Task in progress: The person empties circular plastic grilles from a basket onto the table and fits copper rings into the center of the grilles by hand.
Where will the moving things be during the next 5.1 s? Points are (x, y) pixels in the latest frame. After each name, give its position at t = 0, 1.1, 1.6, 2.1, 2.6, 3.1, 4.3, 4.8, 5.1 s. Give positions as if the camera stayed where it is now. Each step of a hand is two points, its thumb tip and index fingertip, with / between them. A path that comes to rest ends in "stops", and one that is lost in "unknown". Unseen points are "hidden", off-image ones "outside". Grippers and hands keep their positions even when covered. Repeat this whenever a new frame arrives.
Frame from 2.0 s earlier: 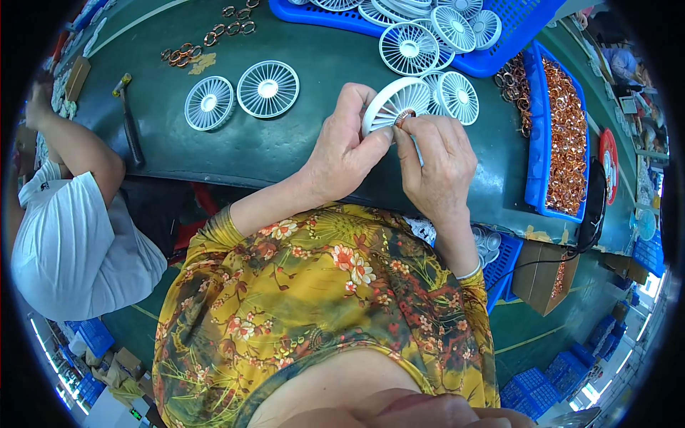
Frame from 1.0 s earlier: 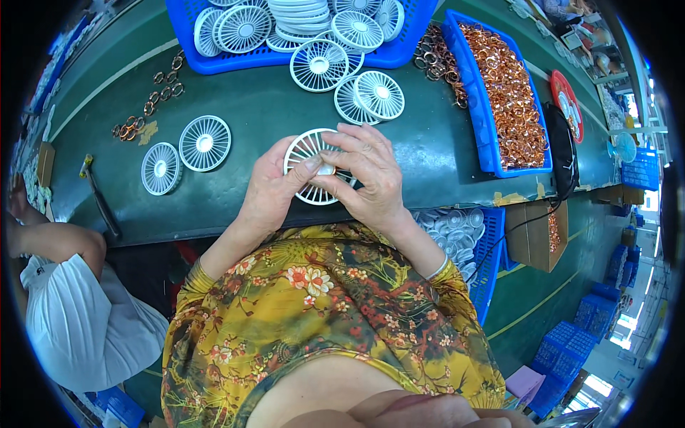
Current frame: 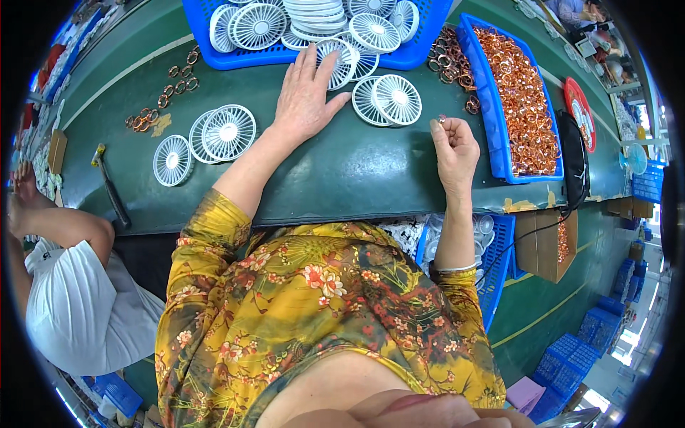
white plastic grille: (332, 64) (350, 131) (355, 186) (360, 172) (262, 124) (254, 132) stops
white plastic grille: (397, 100) (397, 100) (397, 100) (397, 100) (397, 100) (406, 105) (375, 141) (363, 149) (299, 124)
copper ring: (441, 120) (367, 133) (364, 181) (366, 185) hidden hidden hidden hidden hidden
copper ring: hidden hidden hidden hidden hidden (450, 129) (382, 148) (371, 155) hidden
left hand: (345, 93)/(334, 52) (352, 129)/(349, 105) (368, 183)/(370, 158) (362, 194)/(373, 155) (296, 143)/(291, 110) (407, 119)/(408, 74) (371, 149)/(370, 115) (362, 161)/(370, 126) (309, 147)/(317, 115)
right hand: (433, 122)/(436, 127) (363, 156)/(367, 146) (369, 195)/(366, 172) (373, 188)/(375, 133) (463, 105)/(469, 110) (442, 137)/(450, 133) (383, 164)/(384, 153) (418, 138)/(416, 119) (456, 115)/(465, 120)

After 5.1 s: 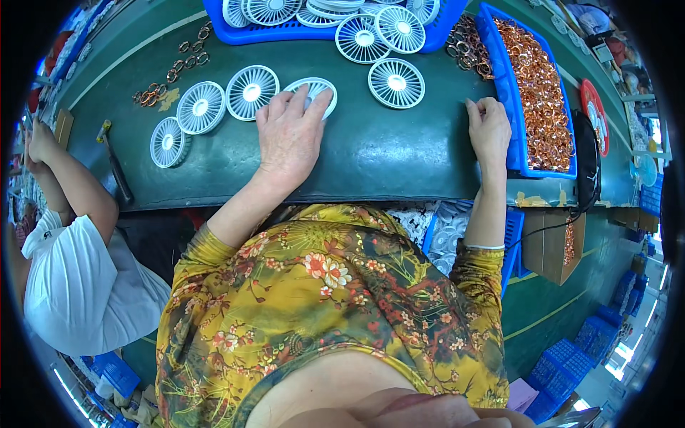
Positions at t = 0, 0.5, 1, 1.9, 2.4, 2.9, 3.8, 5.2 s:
white plastic grille: (310, 100) (264, 109) stops
white plastic grille: (396, 82) (397, 78) (402, 110) (390, 121) (301, 89) (280, 91) stops
white plastic grille: (399, 29) (399, 29) (399, 29) (399, 29) (399, 29) (399, 29) (383, 104) (386, 125)
copper ring: (473, 104) (465, 111) (420, 121) (402, 132) hidden hidden hidden hidden
copper ring: hidden hidden hidden hidden hidden hidden (455, 116) (434, 134)
left hand: (320, 124)/(329, 92) (398, 104)/(394, 79) (384, 94)/(397, 94) (400, 133)/(396, 96) (315, 122)/(325, 96) (386, 60)/(379, 25) (376, 96)/(377, 95) (372, 106)/(379, 115)
right hand: (472, 102)/(481, 108) (465, 116)/(471, 116) (410, 135)/(422, 128) (432, 109)/(424, 90) (478, 89)/(487, 93) (475, 87)/(484, 90) (450, 127)/(456, 123) (430, 139)/(436, 140)

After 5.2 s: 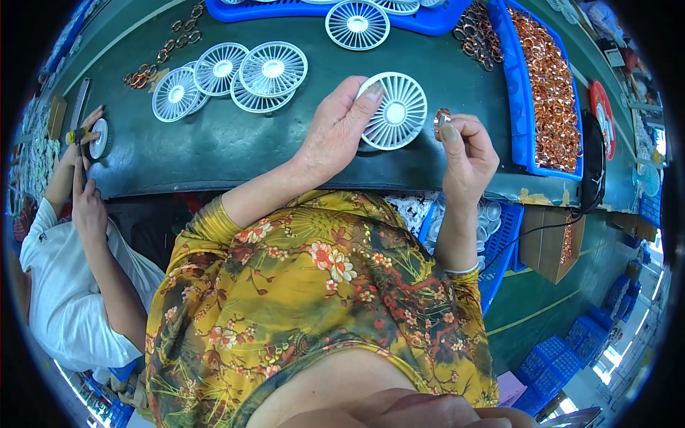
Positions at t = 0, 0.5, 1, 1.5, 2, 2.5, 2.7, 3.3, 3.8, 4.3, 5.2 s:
white plastic grille: (392, 110) (395, 106) (398, 117) (398, 115) (395, 114) (412, 116) (363, 86) (271, 75) stops
white plastic grille: (358, 24) (358, 24) (358, 24) (358, 24) (358, 24) (358, 24) (358, 24) (363, 26) (358, 43) (366, 80) (388, 108)
copper ring: (442, 123) (404, 110) (406, 120) (406, 117) (405, 118) (412, 125) hidden hidden hidden hidden hidden
copper ring: hidden hidden hidden hidden hidden hidden hidden (420, 37) (417, 67) (438, 80) (394, 107)
left hand: (377, 89)/(384, 98) (389, 104)/(384, 90) (386, 101)/(394, 97) (391, 108)/(386, 96) (387, 108)/(385, 93) (402, 133)/(410, 106) (359, 105)/(378, 87) (379, 50)/(365, 10) (364, 58)/(348, 49) (363, 91)/(356, 83) (380, 103)/(379, 90)
right hand: (437, 128)/(443, 129) (393, 121)/(404, 117) (398, 132)/(413, 129) (399, 130)/(408, 125) (394, 126)/(406, 108) (454, 87)/(450, 69) (478, 65)/(490, 65) (426, 61)/(432, 40) (417, 68)/(427, 74) (438, 90)/(442, 90) (389, 122)/(401, 109)

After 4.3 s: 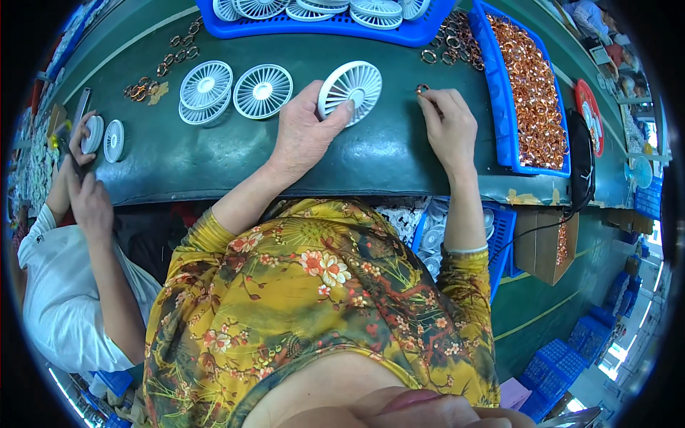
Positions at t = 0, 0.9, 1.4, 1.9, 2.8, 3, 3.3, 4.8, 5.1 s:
white plastic grille: (350, 93) (371, 117) (370, 106) (236, 80) (254, 83) stops
white plastic grille: hidden hidden hidden hidden (388, 84) (386, 93) (381, 95) (364, 115) (353, 119)
copper ring: (422, 90) (378, 118) (380, 119) hidden hidden hidden hidden hidden hidden
copper ring: hidden hidden hidden (438, 78) (418, 98) (399, 98) (389, 103) (500, 121) hidden
left hand: (349, 104)/(343, 97) (365, 114)/(364, 102) (375, 125)/(374, 93) (289, 78)/(276, 48) (365, 57)/(378, 71) (369, 70)/(375, 77) (373, 82)/(371, 79) (348, 103)/(352, 99) (335, 110)/(339, 104)
right hand: (422, 100)/(426, 100) (374, 132)/(385, 119) (414, 101)/(405, 83) (442, 67)/(448, 75) (409, 110)/(422, 105) (401, 116)/(403, 103) (385, 114)/(393, 108) (520, 126)/(507, 122) (583, 136)/(577, 141)

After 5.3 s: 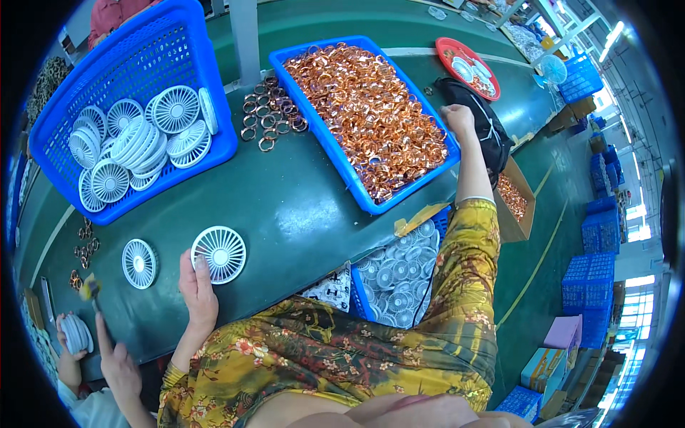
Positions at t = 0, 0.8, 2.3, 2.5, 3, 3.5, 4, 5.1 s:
white plastic grille: (218, 255) (219, 253) (199, 268) (193, 277) (188, 287) (165, 291) (108, 291) (108, 291)
copper ring: hidden hidden (248, 234) (215, 264) (209, 273) (183, 285) hidden hidden
copper ring: hidden hidden hidden hidden hidden hidden (288, 147) (270, 207)
left hand: (199, 257)/(204, 246) (201, 257)/(204, 245) (191, 257)/(203, 253) (186, 264)/(199, 252) (191, 271)/(196, 252) (182, 297)/(162, 270) (140, 228)/(113, 211) (176, 241)/(153, 216)
right hand: (444, 105)/(448, 111) (445, 81)/(448, 81) (251, 247)/(252, 245) (222, 274)/(220, 273) (212, 280)/(206, 269) (222, 245)/(209, 226) (283, 139)/(295, 143) (270, 219)/(274, 213)

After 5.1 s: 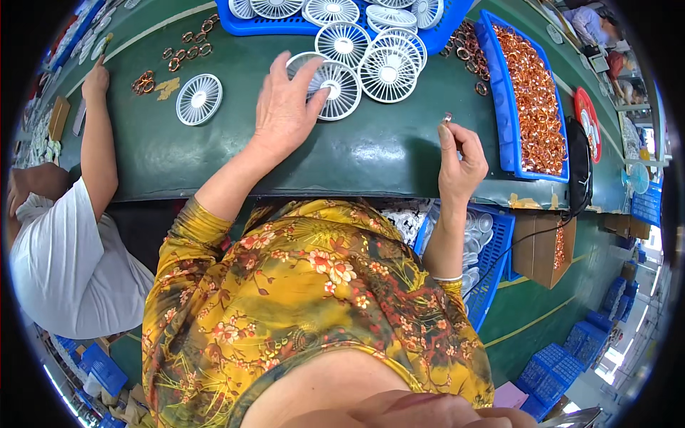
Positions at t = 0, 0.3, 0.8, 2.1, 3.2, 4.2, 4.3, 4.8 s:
white plastic grille: (332, 90) (344, 117) (352, 117) (260, 95) (156, 122) stops
white plastic grille: (306, 73) (304, 88) (304, 88) (304, 88) (298, 87) (371, 114) (371, 119) (340, 123)
copper ring: (447, 119) (436, 129) (379, 122) (267, 101) hidden hidden hidden hidden
copper ring: hidden hidden hidden hidden (461, 103) (379, 118) (381, 124) (349, 129)
left hand: (325, 91)/(318, 55) (342, 146)/(352, 101) (339, 91)/(352, 93) (269, 109)/(262, 78) (302, 94)/(291, 81) (357, 120)/(360, 110) (357, 124)/(363, 108) (343, 134)/(336, 97)
right hand: (442, 128)/(446, 125) (427, 141)/(436, 136) (373, 136)/(382, 132) (476, 89)/(487, 91) (467, 102)/(472, 105) (367, 133)/(380, 127) (368, 134)/(381, 118) (422, 97)/(426, 79)

